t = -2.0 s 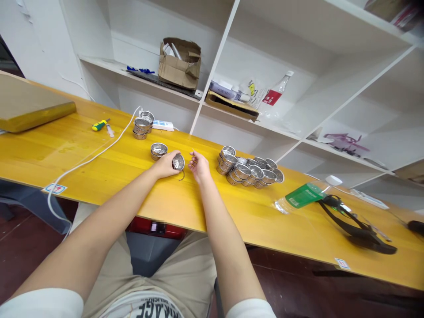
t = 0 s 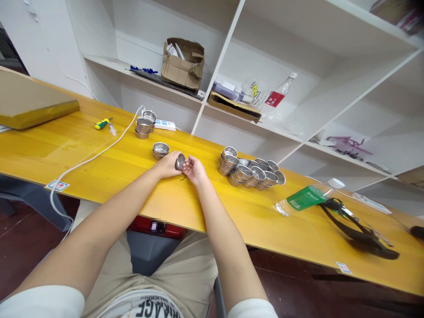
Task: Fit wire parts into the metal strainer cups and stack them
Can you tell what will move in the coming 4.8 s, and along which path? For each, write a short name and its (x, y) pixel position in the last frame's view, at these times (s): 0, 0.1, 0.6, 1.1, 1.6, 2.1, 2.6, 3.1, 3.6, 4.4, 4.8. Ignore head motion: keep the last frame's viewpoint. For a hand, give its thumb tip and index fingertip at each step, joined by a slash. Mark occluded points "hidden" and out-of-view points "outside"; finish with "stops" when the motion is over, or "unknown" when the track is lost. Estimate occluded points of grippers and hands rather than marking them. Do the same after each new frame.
metal strainer cup: (180, 162) (180, 162) (180, 162) (182, 163) (182, 163) (180, 158) (186, 158) (191, 159) (192, 158) (188, 157) (188, 157)
left hand: (181, 170)/(184, 160) (181, 170)/(184, 160) (183, 171)/(185, 160) (185, 170)/(187, 158) (185, 170)/(187, 159) (183, 166)/(182, 152) (185, 163)/(183, 148) (169, 150)/(163, 140) stops
right hand: (188, 156)/(188, 159) (189, 156)/(188, 159) (187, 156)/(188, 161) (188, 156)/(191, 161) (187, 157)/(190, 161) (185, 156)/(188, 158) (189, 159)/(194, 161) (194, 161)/(198, 161) (195, 160)/(199, 160) (183, 172)/(188, 171) (184, 170)/(188, 170)

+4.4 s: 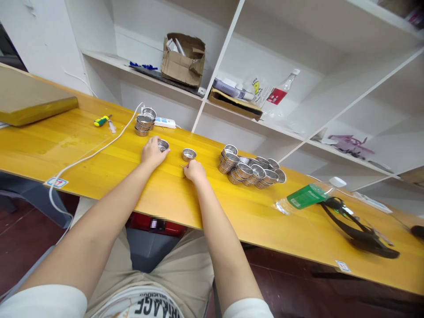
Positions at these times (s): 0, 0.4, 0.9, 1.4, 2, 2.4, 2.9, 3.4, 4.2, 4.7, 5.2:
metal strainer cup: (162, 145) (163, 145) (165, 144) (175, 151) (178, 155) (179, 156) (178, 157) (182, 160) (180, 156) (194, 149) (189, 150)
left hand: (169, 150)/(161, 140) (169, 150)/(161, 140) (169, 150)/(162, 139) (176, 158)/(176, 140) (179, 163)/(181, 147) (180, 164)/(184, 147) (180, 164)/(184, 148) (185, 166)/(188, 153) (183, 163)/(184, 147) (168, 142)/(163, 131) (170, 151)/(162, 141)
right hand: (183, 170)/(188, 169) (184, 168)/(188, 168) (185, 160)/(185, 160) (188, 150)/(188, 151) (188, 149)/(190, 151) (187, 150)/(189, 151) (188, 149)/(189, 152) (186, 150)/(189, 158) (184, 152)/(188, 155) (196, 152)/(199, 155) (197, 153)/(198, 154)

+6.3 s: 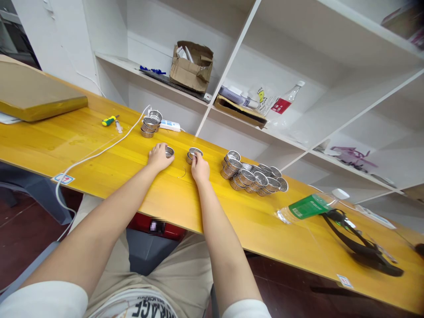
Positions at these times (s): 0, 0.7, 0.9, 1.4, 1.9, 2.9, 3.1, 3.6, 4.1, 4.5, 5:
metal strainer cup: (169, 153) (169, 152) (170, 153) (172, 152) (181, 158) (183, 161) (185, 163) stops
thin curved wire part: (185, 173) (186, 167) (186, 165) (187, 161) (187, 161) hidden hidden hidden hidden hidden hidden
left hand: (173, 156)/(168, 146) (173, 157)/(167, 144) (173, 157)/(168, 144) (175, 158)/(171, 143) (182, 168)/(183, 150) (184, 171)/(188, 154) (187, 172)/(190, 155) (186, 172)/(191, 156) (186, 172)/(191, 156) (185, 166)/(190, 152) (188, 170)/(191, 153)
right hand: (194, 157)/(193, 153) (180, 172)/(183, 172) (182, 173)/(182, 174) (186, 160)/(185, 160) (193, 150)/(192, 158) (191, 154)/(192, 163) (191, 155)/(194, 165) (189, 156)/(195, 165) (189, 154)/(194, 164) (189, 158)/(192, 162) (190, 159)/(192, 164)

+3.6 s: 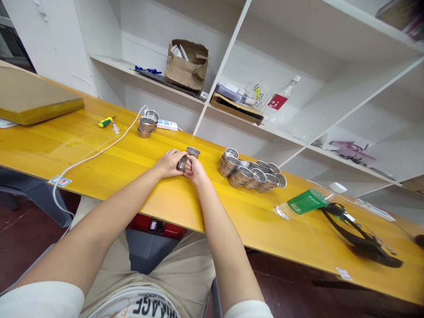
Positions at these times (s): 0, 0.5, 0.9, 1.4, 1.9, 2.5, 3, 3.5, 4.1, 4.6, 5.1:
left hand: (184, 171)/(188, 155) (184, 171)/(188, 155) (182, 165)/(187, 151) (185, 168)/(188, 152) (186, 169)/(189, 155) (186, 172)/(191, 155) (186, 167)/(186, 157) (185, 169)/(186, 159) (178, 164)/(184, 156) (179, 160)/(187, 154) (183, 154)/(187, 154)
right hand: (187, 154)/(192, 164) (186, 153)/(192, 163) (186, 157)/(189, 161) (187, 157)/(189, 162) (188, 158)/(191, 162) (191, 163)/(193, 161) (187, 160)/(191, 164) (182, 159)/(190, 165) (183, 159)/(189, 164) (179, 161)/(191, 160) (179, 159)/(191, 159)

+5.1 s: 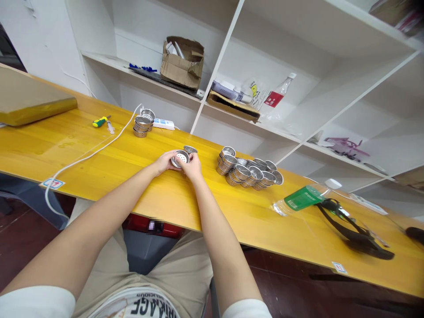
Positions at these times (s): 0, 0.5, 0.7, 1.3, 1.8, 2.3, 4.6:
metal strainer cup: (180, 159) (178, 160) (176, 161) (173, 162) (172, 162) (174, 162) (192, 148)
left hand: (180, 154)/(184, 153) (182, 152)/(182, 154) (182, 151)/(180, 153) (180, 155)/(178, 154) (176, 157)/(177, 154) (175, 160)/(178, 154) (175, 154)/(174, 153)
right hand: (176, 158)/(187, 158) (178, 156)/(186, 159) (182, 153)/(185, 159) (177, 158)/(183, 162) (176, 159)/(182, 163) (174, 161)/(184, 162) (185, 147)/(196, 142)

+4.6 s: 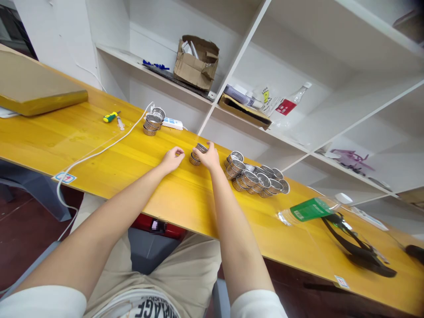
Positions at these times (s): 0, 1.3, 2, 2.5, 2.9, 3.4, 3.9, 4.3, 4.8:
metal strainer cup: (195, 161) (195, 161) (195, 161) (196, 160) (190, 155) (172, 139) (164, 131) stops
metal strainer cup: (195, 157) (195, 157) (195, 157) (197, 156) (191, 151) (172, 136) (165, 127) stops
metal strainer cup: (201, 150) (201, 151) (201, 149) (199, 150) (193, 146) (174, 133) (166, 123) stops
stack of metal strainer cups: (234, 170) (234, 170) (234, 170) (234, 170) (234, 170) (234, 170) (234, 170) (232, 169) (221, 165)
left hand: (184, 155)/(183, 153) (185, 158)/(184, 156) (184, 158)/(185, 157) (185, 159)/(185, 157) (185, 158)/(185, 157) (169, 153)/(169, 153) (170, 155)/(170, 155) (176, 159)/(176, 159) (178, 162)/(179, 161)
right hand: (195, 148)/(206, 143) (194, 151)/(198, 155) (198, 150)/(201, 151) (194, 155)/(200, 154) (186, 151)/(192, 151) (168, 138)/(174, 137) (164, 133)/(172, 123) (227, 165)/(232, 160) (217, 165)/(217, 165)

